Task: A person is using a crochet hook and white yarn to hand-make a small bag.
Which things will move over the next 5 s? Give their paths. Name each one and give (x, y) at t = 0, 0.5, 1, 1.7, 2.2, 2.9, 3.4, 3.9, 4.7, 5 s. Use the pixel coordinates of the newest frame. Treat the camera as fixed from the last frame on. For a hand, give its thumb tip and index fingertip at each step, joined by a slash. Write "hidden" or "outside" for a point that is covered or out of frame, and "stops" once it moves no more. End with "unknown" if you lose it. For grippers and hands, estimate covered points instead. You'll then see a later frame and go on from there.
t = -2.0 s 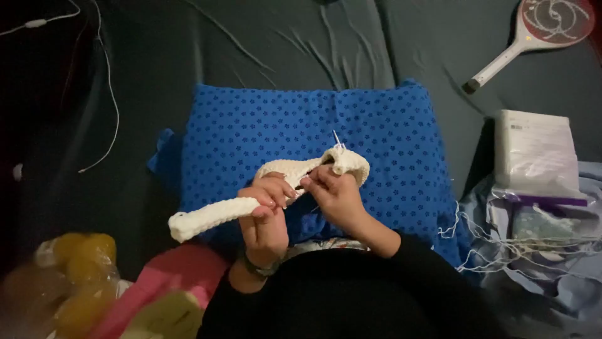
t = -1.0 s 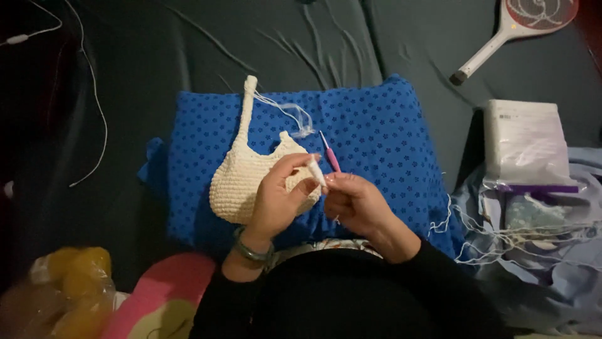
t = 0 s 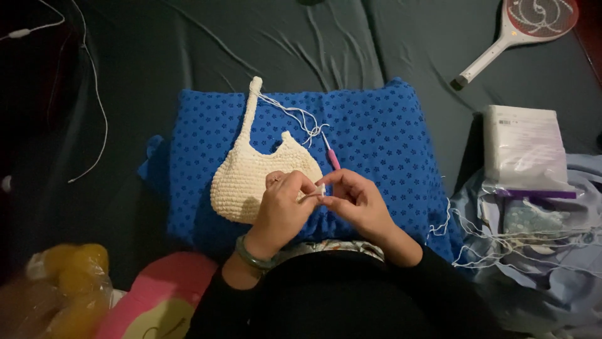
small rolled white tissue: (318, 191) (320, 194) (319, 200) (331, 198) (331, 199) (328, 206) (332, 210) (334, 204) (315, 205) (323, 201)
left hand: (330, 196)/(314, 193) (318, 203)/(316, 193) (319, 205)/(318, 195) (317, 207)/(321, 200) (316, 202)/(320, 199) (314, 207)/(314, 202) (321, 214)/(321, 208) (321, 208)/(315, 205) (309, 207)/(312, 202) (324, 214)/(323, 198)
right hand: (323, 201)/(320, 185) (321, 198)/(318, 190) (323, 204)/(324, 197) (328, 199)/(329, 198) (329, 200)/(334, 206) (325, 218)/(332, 210) (332, 218)/(334, 213) (332, 212)/(333, 211) (321, 206)/(318, 203) (321, 210)/(325, 202)

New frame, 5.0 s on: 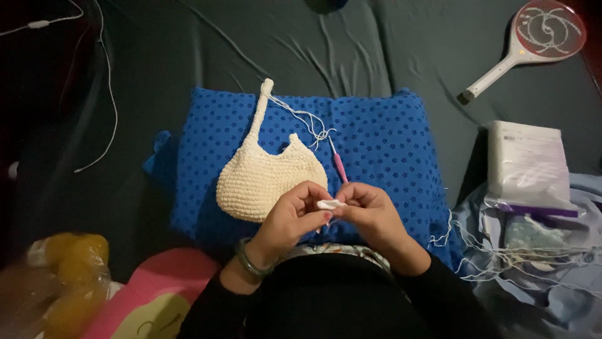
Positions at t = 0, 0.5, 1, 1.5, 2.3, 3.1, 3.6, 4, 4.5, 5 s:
small rolled white tissue: (330, 203) (325, 195) (334, 202) (335, 201) (340, 211) (334, 210) (335, 208) (333, 213) (333, 204) (333, 196)
left hand: (331, 215)/(330, 200) (329, 197)/(324, 197) (328, 205)/(332, 189) (332, 208)/(337, 192) (332, 222)/(331, 224) (334, 219)/(329, 216) (329, 208)/(339, 196) (321, 214)/(336, 208) (336, 199)/(348, 188) (352, 202)/(350, 202)
right hand: (327, 212)/(332, 205) (326, 206)/(332, 199) (328, 210)/(334, 204) (329, 206)/(333, 211) (326, 220)/(338, 222) (344, 202)/(344, 214) (339, 208)/(347, 215) (335, 211)/(344, 218) (337, 203)/(343, 206) (350, 170)/(338, 150)

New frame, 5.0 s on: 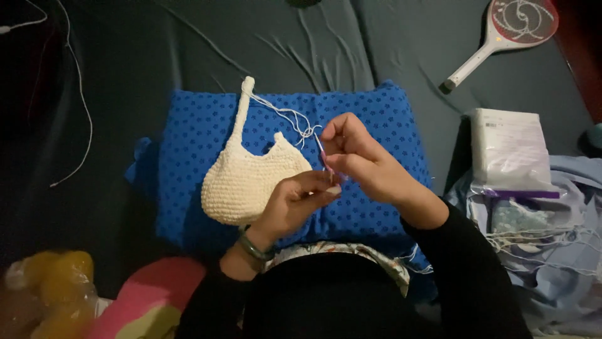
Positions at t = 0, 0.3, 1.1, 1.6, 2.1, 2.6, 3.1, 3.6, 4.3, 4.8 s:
small rolled white tissue: (318, 188) (317, 183) (309, 174) (318, 199) (316, 186) (292, 177) (298, 192) (288, 219) (287, 204) (302, 194)
short white yarn strand: (327, 168) (323, 171) (313, 187) (314, 187) (316, 187) (317, 187) (322, 183) (326, 196) (332, 216) (306, 173)
left hand: (337, 192)/(336, 193) (321, 185)/(322, 181) (305, 179)/(307, 179) (316, 202)/(316, 209) (308, 193)/(315, 192) (290, 182)/(296, 179) (301, 199)/(304, 199) (289, 224)/(298, 227) (285, 209)/(298, 208) (302, 194)/(308, 199)
right hand: (332, 160)/(319, 140) (332, 178)/(322, 167) (321, 198)/(323, 200) (325, 189)/(332, 198) (319, 201)/(325, 203) (328, 178)/(328, 192) (334, 167)/(335, 187) (395, 303)/(397, 313) (345, 194)/(341, 201) (312, 160)/(315, 177)

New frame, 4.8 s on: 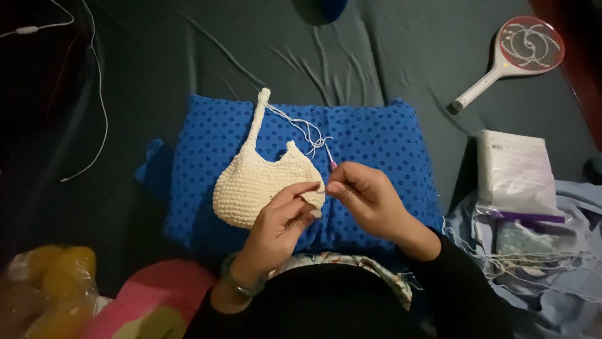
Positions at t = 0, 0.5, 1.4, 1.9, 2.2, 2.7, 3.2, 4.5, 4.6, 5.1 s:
small rolled white tissue: (315, 213) (310, 203) (319, 216) (311, 208) (305, 203) (308, 207) (301, 202) (309, 208) stops
short white yarn strand: (321, 192) (317, 194) (324, 202) (328, 207) (317, 207) (318, 207) (314, 196) hidden hidden (315, 219)
left hand: (316, 213)/(321, 218) (310, 206)/(311, 206) (322, 213)/(328, 220) (322, 207)/(322, 218) (310, 202)/(324, 205) (312, 206)/(320, 219) (305, 199)/(316, 197) (310, 198)/(306, 209) (312, 197)/(304, 207) (310, 208)/(308, 225)
right hand: (329, 180)/(330, 196) (326, 185)/(326, 198) (320, 220)/(322, 215) (318, 206)/(323, 184) (326, 209)/(323, 183) (314, 214)/(321, 214) (327, 194)/(322, 196) (312, 214)/(313, 217) (319, 213)/(311, 212) (311, 213)/(310, 208)

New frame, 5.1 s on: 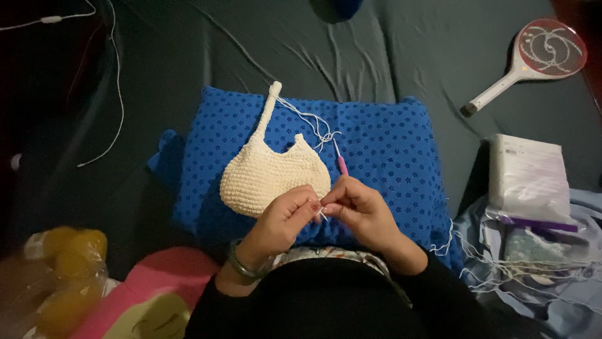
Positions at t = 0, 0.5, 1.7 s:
small rolled white tissue: (318, 206) (320, 205) (326, 181)
left hand: (319, 204)/(316, 221) (325, 194)/(326, 202) (322, 197)/(326, 180)
right hand: (320, 209)/(319, 204) (321, 200)/(319, 191) (325, 190)/(324, 185)

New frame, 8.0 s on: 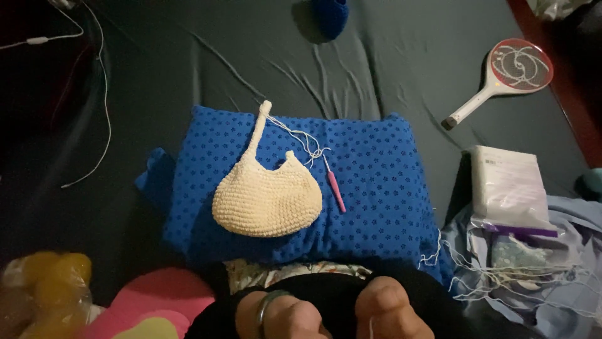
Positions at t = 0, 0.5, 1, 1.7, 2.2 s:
short white yarn strand: hidden hidden hidden (328, 214) (323, 227)

